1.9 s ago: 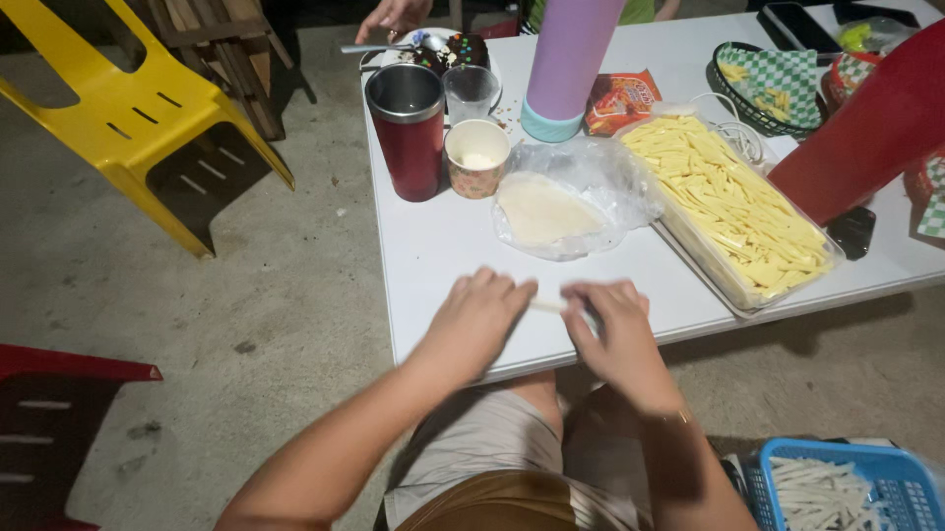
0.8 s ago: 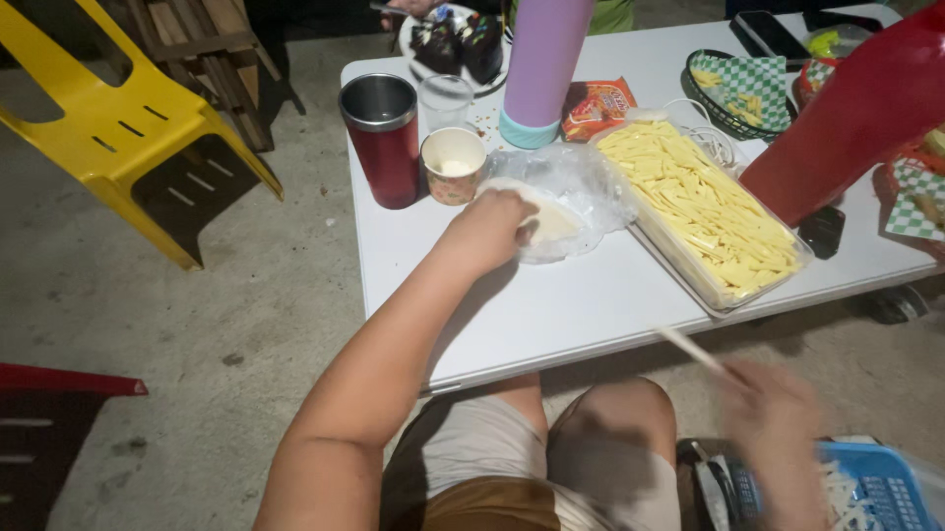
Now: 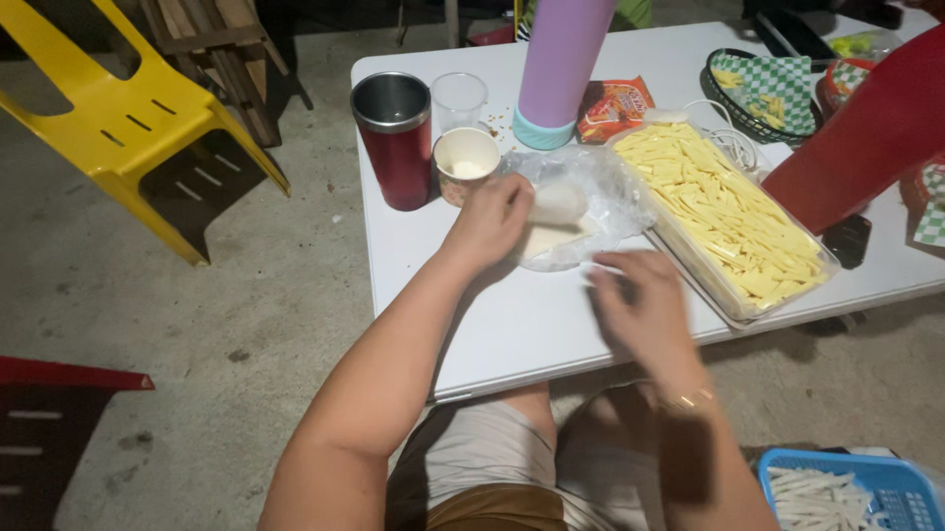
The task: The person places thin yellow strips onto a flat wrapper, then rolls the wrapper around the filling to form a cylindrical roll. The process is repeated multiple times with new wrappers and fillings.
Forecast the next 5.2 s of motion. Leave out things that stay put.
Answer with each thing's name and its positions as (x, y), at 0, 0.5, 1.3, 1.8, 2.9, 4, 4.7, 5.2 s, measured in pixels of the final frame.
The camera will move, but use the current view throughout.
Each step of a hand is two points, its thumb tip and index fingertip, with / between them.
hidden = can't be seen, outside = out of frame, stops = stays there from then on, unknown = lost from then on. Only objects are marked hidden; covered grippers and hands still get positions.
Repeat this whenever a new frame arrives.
thin pale pastry wrapper: (552, 202) (513, 197) (509, 320) (489, 322) (526, 324) (505, 326) (494, 313) (496, 313)
thin yellow cheese strip: hidden hidden (680, 191) (514, 323) hidden hidden hidden hidden
left hand: (527, 191)/(525, 195) (530, 200)/(523, 181) (499, 382)/(506, 351) (489, 383)/(498, 363) (504, 365)/(507, 350) (498, 347)/(476, 341) (474, 356)/(488, 328) (478, 352)/(486, 329)
right hand: (595, 275)/(596, 259) (692, 220)/(696, 212) (682, 180)/(686, 178) (533, 330)/(529, 320) (522, 366)/(522, 354) (516, 345)/(521, 336) (515, 348)/(502, 330) (509, 249)/(509, 243)

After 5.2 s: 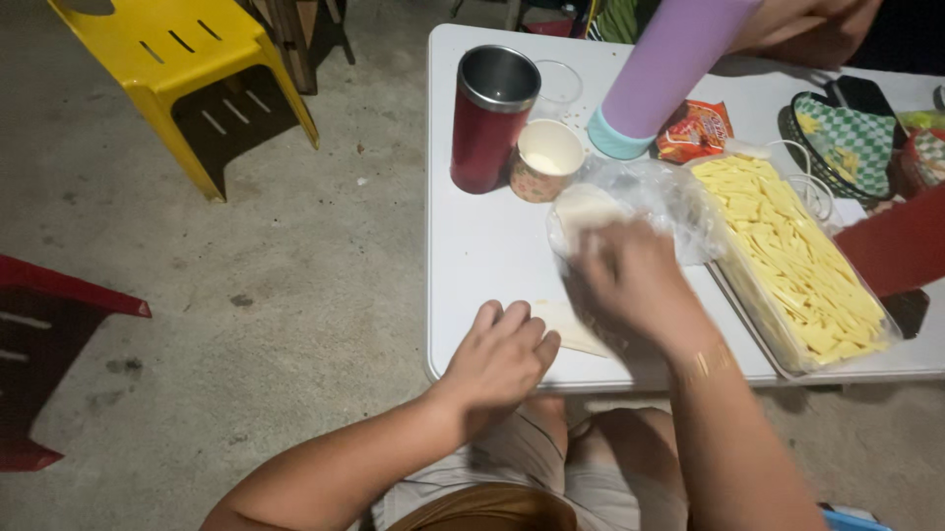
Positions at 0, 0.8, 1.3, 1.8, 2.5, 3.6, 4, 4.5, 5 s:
thin pale pastry wrapper: (565, 327) (552, 316) (572, 323) (569, 320) (571, 322) (564, 319) (570, 316) (563, 306) (575, 330)
left hand: (533, 361)/(543, 339) (548, 373)/(560, 323) (546, 359)/(563, 329) (554, 350)/(560, 326) (556, 355)/(559, 329) (536, 354)/(568, 330) (539, 339)/(557, 320) (546, 328)/(554, 281) (528, 335)/(570, 295)
right hand: (581, 262)/(581, 255) (569, 352)/(558, 302) (594, 294)/(588, 254) (509, 193)/(536, 163) (515, 182)/(528, 151) (574, 355)/(575, 334) (581, 348)/(571, 324) (575, 337)/(578, 288) (589, 344)/(590, 322)

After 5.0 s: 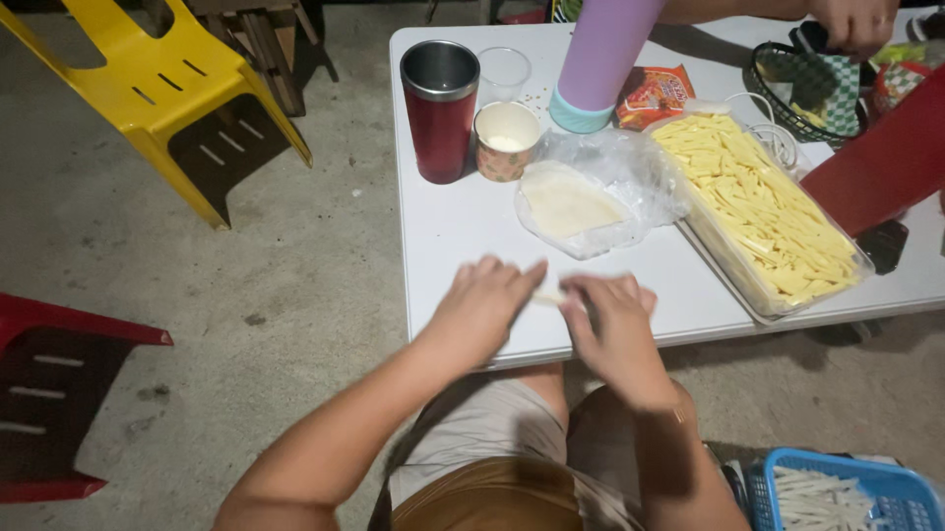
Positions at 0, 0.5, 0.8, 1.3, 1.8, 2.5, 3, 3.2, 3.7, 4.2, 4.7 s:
thin pale pastry wrapper: (548, 296) (587, 294) (593, 295) hidden hidden hidden hidden hidden hidden hidden hidden
thin pale pastry wrapper: (570, 202) (570, 202) (570, 202) (576, 199) (582, 194) (591, 189) (587, 188) (597, 171) (546, 178) (568, 282) (532, 300)
thin yellow cheese strip: hidden hidden hidden hidden hidden hidden hidden hidden hidden (761, 250) (581, 273)
left hand: (502, 308)/(538, 263) (603, 370)/(573, 259) (583, 236)/(594, 197) (556, 228)/(559, 216) (561, 211)/(558, 207) (572, 219)/(562, 214) (567, 209)/(560, 211) (565, 171)/(560, 171) (513, 143)/(527, 142) (552, 300)/(540, 294) (530, 358)/(531, 338)
right hand: (563, 308)/(562, 287) (601, 314)/(604, 285) (627, 318)/(628, 305) (880, 483)/(908, 488) (670, 350)/(679, 353) (646, 363)/(648, 360) (779, 370)/(786, 365) (800, 352)/(811, 349) (759, 256)/(765, 240) (765, 245)/(774, 241) (608, 282)/(610, 274)

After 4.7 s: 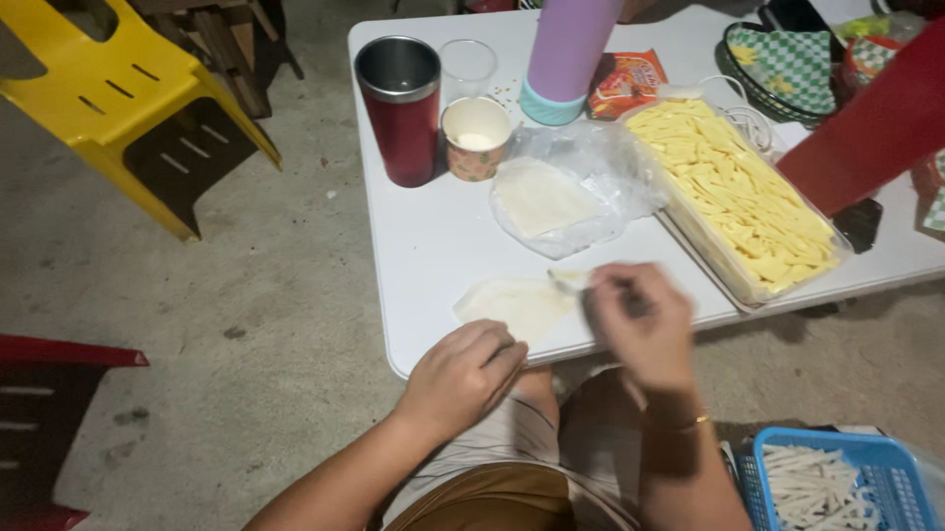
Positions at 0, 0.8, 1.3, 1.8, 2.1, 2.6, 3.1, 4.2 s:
thin pale pastry wrapper: (518, 308) (485, 304) (502, 305) (510, 305) (521, 300) (518, 302) (546, 298) (484, 282)
thin yellow cheese strip: (569, 276) (500, 284) (507, 331) hidden hidden hidden hidden hidden
thin yellow cheese strip: (579, 283) (610, 272) stops
left hand: (520, 366)/(520, 346) (499, 372)/(506, 352) (501, 371)/(500, 351) (504, 345)/(507, 329) (508, 324)/(513, 299) (509, 343)/(504, 327) (519, 327)/(502, 316) (510, 333)/(494, 284)
right hand: (596, 285)/(597, 276) (510, 303)/(520, 291) (522, 341)/(513, 324) (532, 345)/(525, 326) (529, 346)/(527, 332) (533, 346)/(538, 337) (562, 338)/(575, 341) (520, 270)/(506, 236)

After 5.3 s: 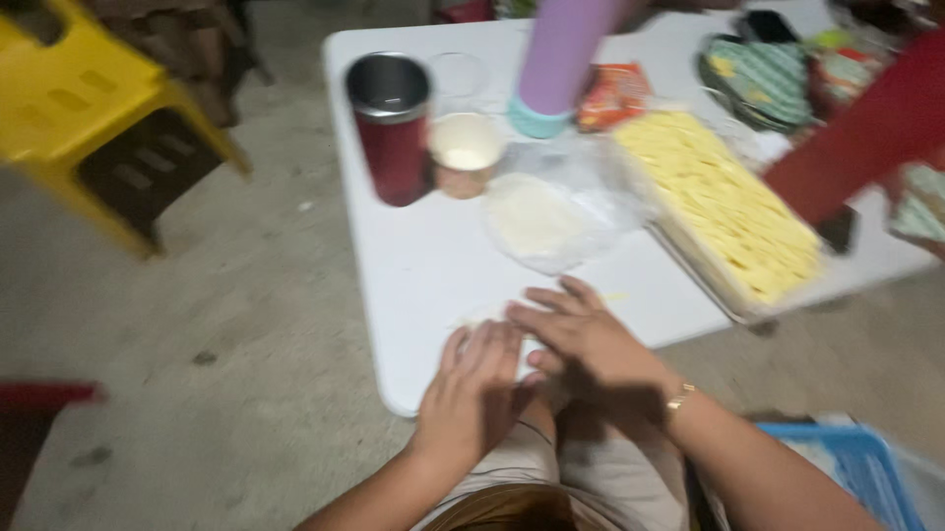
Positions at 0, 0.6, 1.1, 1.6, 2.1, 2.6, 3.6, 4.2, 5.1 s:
thin pale pastry wrapper: (487, 319) (550, 313) (559, 322) (538, 315) (526, 313) (523, 308) (549, 326) (537, 344) (545, 345)
left hand: (527, 381)/(510, 331) (549, 371)/(537, 322) (493, 361)/(525, 321) (499, 347)/(517, 325) (499, 333)/(513, 310) (504, 319)/(508, 309) (570, 390)/(525, 276) (543, 425)/(539, 338) (520, 381)/(537, 325)
right hand: (523, 360)/(507, 310) (570, 366)/(550, 300) (566, 353)/(564, 306) (547, 346)/(536, 327) (539, 332)/(529, 312) (532, 317)/(528, 305) (571, 336)/(568, 311) (557, 351)/(551, 335) (559, 348)/(554, 332)

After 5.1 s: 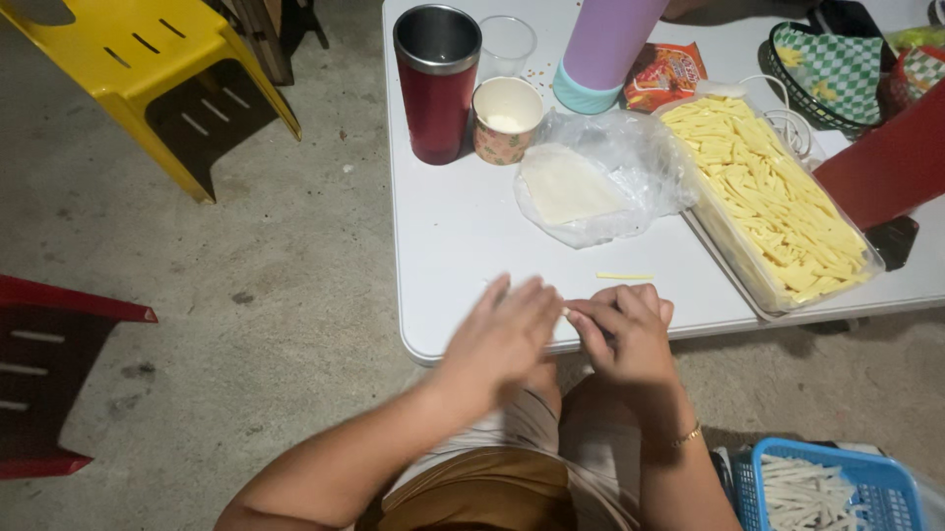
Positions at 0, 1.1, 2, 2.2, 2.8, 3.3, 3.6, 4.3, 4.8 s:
thin pale pastry wrapper: (563, 310) (710, 272) (721, 285) stops
thin pale pastry wrapper: (569, 187) (586, 183) (576, 179) (569, 215) (544, 277) (547, 278) (550, 276) (550, 275) (539, 281)
thin yellow cheese strip: (625, 274) (625, 274) (622, 265) (632, 262) (632, 263) (631, 264) (634, 263) (637, 265) (645, 271)
left hand: (533, 346)/(557, 293) (583, 225)/(579, 219) (582, 165)/(589, 144) (553, 244)/(571, 228) (523, 320)/(529, 304) (525, 313)/(530, 298) (530, 321)/(534, 305) (536, 324)/(531, 311) (520, 260)/(521, 260)
right hand: (576, 318)/(572, 301) (688, 299)/(712, 285) (635, 267)/(639, 266) (638, 267)/(646, 261) (637, 268)/(642, 259) (636, 271)/(640, 262) (636, 269)/(641, 262) (638, 270)/(641, 263) (552, 320)/(556, 295)

